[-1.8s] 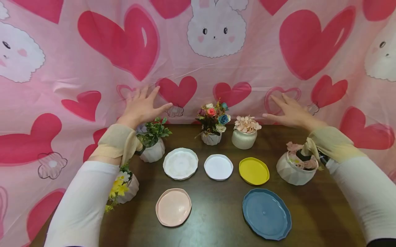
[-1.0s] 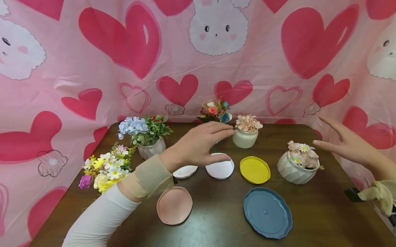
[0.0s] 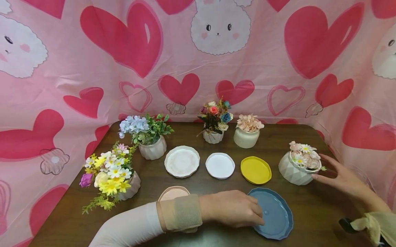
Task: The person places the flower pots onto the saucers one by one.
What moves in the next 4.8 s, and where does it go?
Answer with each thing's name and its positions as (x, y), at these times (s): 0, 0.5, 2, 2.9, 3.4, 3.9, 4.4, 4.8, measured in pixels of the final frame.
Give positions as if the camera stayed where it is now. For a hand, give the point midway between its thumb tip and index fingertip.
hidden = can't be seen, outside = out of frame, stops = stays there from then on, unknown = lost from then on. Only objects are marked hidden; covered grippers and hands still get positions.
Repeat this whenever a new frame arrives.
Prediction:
left hand: (260, 229) (257, 235) (249, 240) stops
right hand: (320, 166) (314, 168) (307, 166) stops

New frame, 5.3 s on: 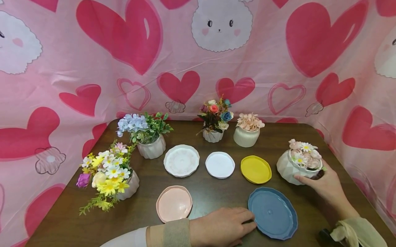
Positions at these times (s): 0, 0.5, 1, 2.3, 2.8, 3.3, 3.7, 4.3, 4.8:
white faceted pot with pink flowers and daisies: (299, 164) (300, 166) (300, 168) (299, 173) (297, 177) (294, 182) (291, 186) (288, 190) (287, 193)
right hand: (307, 165) (308, 167) (308, 170) (308, 174) (306, 179) (303, 185) (301, 187) (297, 192) (296, 195)

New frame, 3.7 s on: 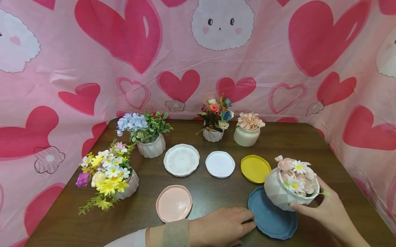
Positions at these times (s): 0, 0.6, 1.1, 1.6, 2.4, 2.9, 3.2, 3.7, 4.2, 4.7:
white faceted pot with pink flowers and daisies: (291, 186) (289, 190) (287, 193) (286, 198) (286, 201) (286, 202) (284, 203) (283, 204) (282, 205) (280, 206)
right hand: (301, 187) (297, 192) (297, 195) (296, 201) (297, 204) (297, 204) (296, 205) (295, 206) (293, 208) (292, 208)

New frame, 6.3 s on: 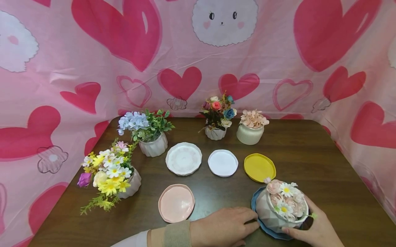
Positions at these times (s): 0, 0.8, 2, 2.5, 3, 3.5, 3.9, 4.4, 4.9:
right hand: (293, 209) (290, 209) (288, 209) (287, 209) (287, 210) (286, 210) (290, 211) (298, 210) (306, 207)

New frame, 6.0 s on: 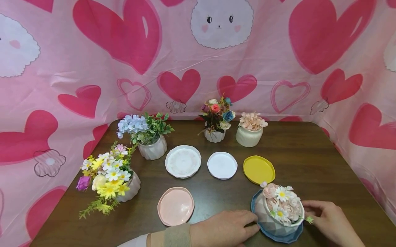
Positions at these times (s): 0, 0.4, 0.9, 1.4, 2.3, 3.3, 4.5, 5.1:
white faceted pot with pink flowers and daisies: (280, 210) (283, 209) (293, 204) (303, 199) (318, 191) (318, 191) (323, 190) (323, 190)
large blue saucer: (277, 219) (280, 218) (289, 213) (299, 207) (314, 198) (314, 199) (323, 204) (323, 204)
left hand: (255, 241) (258, 238) (268, 238) (281, 233) (297, 222) (295, 223) (256, 197) (252, 197)
right hand: (304, 214) (308, 211) (317, 206) (327, 200) (346, 191) (347, 187) (276, 141) (263, 137)

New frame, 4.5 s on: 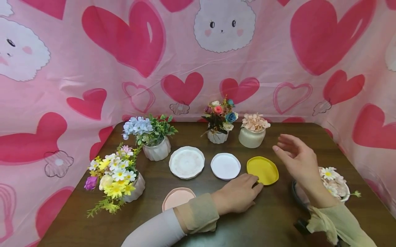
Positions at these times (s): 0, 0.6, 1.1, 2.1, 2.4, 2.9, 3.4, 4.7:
yellow saucer: (262, 171) (262, 171) (258, 176) (254, 182) (253, 186) stops
left hand: (260, 197) (255, 197) (248, 200) (240, 205) (239, 208) stops
right hand: (279, 142) (266, 137) (262, 134) (255, 128) stops

